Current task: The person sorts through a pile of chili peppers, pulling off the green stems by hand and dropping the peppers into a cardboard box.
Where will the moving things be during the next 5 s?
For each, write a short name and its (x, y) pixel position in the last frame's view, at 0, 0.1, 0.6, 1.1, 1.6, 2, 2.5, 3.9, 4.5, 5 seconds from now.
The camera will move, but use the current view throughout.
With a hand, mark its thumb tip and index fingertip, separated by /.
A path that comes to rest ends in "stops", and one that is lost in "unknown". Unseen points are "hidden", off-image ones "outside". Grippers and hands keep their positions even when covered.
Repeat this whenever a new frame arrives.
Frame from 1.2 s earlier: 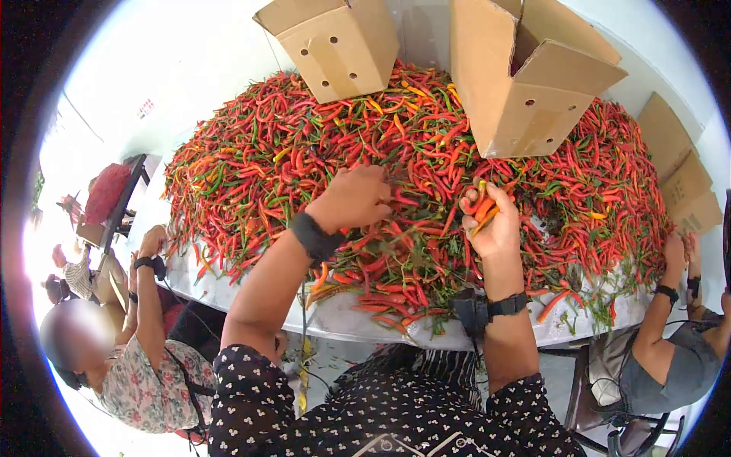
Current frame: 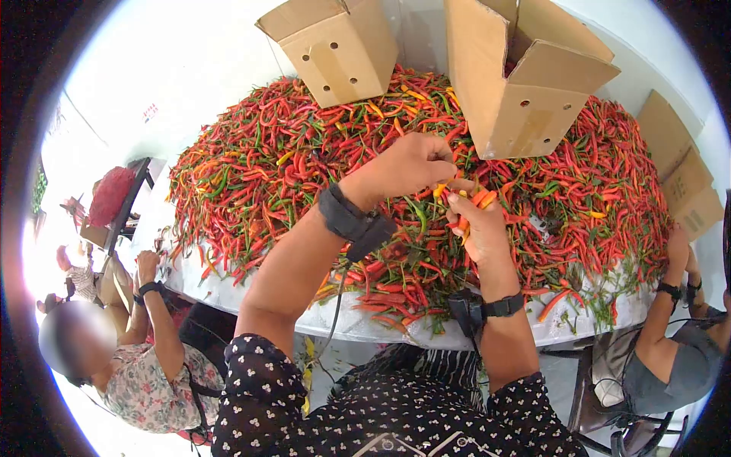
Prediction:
bunch of orange chili peppers: (476, 208) (478, 207) (487, 204) (484, 206) (564, 192) (615, 61) (486, 213) hidden hidden hidden
yellow chili pepper: (440, 191) (450, 195) (465, 187) (459, 192) (548, 152) hidden hidden hidden hidden hidden
left hand: (453, 169)/(445, 175) (457, 175)/(449, 180) (443, 203)/(438, 204) (435, 211)/(435, 213) (411, 204)/(413, 208) (393, 190)/(395, 194) (399, 196)/(401, 193) (403, 203)/(404, 203) (402, 203)/(404, 205) (398, 193)/(404, 183)
right hand: (450, 197)/(449, 186) (454, 193)/(453, 184) (467, 186)/(471, 182) (467, 187)/(468, 191) (559, 153)/(560, 158) (600, 19)/(593, 27) (488, 181)/(470, 178) (468, 210)/(468, 204) (446, 192)/(448, 190) (439, 205)/(428, 204)

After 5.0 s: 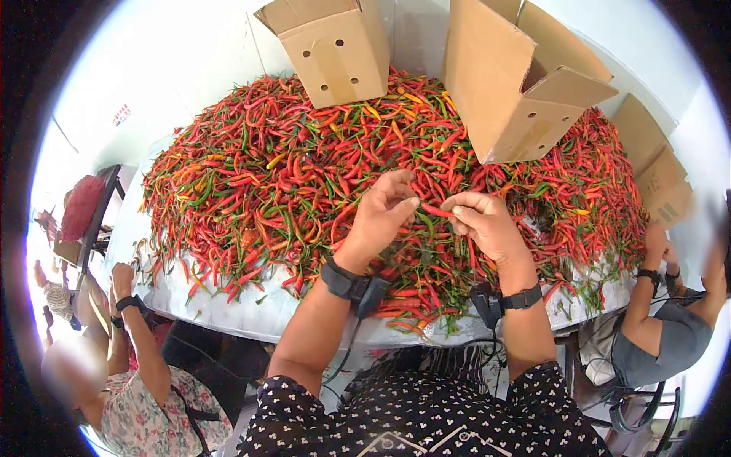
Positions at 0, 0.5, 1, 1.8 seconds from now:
red chili pepper: (437, 211) (441, 201) (433, 202) (468, 198)
left hand: (414, 198)/(417, 188) (423, 211)/(426, 206) (423, 212)/(418, 214) (446, 250)/(444, 248)
right hand: (454, 210)/(442, 209) (460, 194)/(449, 191) (446, 194)/(440, 190) (477, 188)/(471, 194)

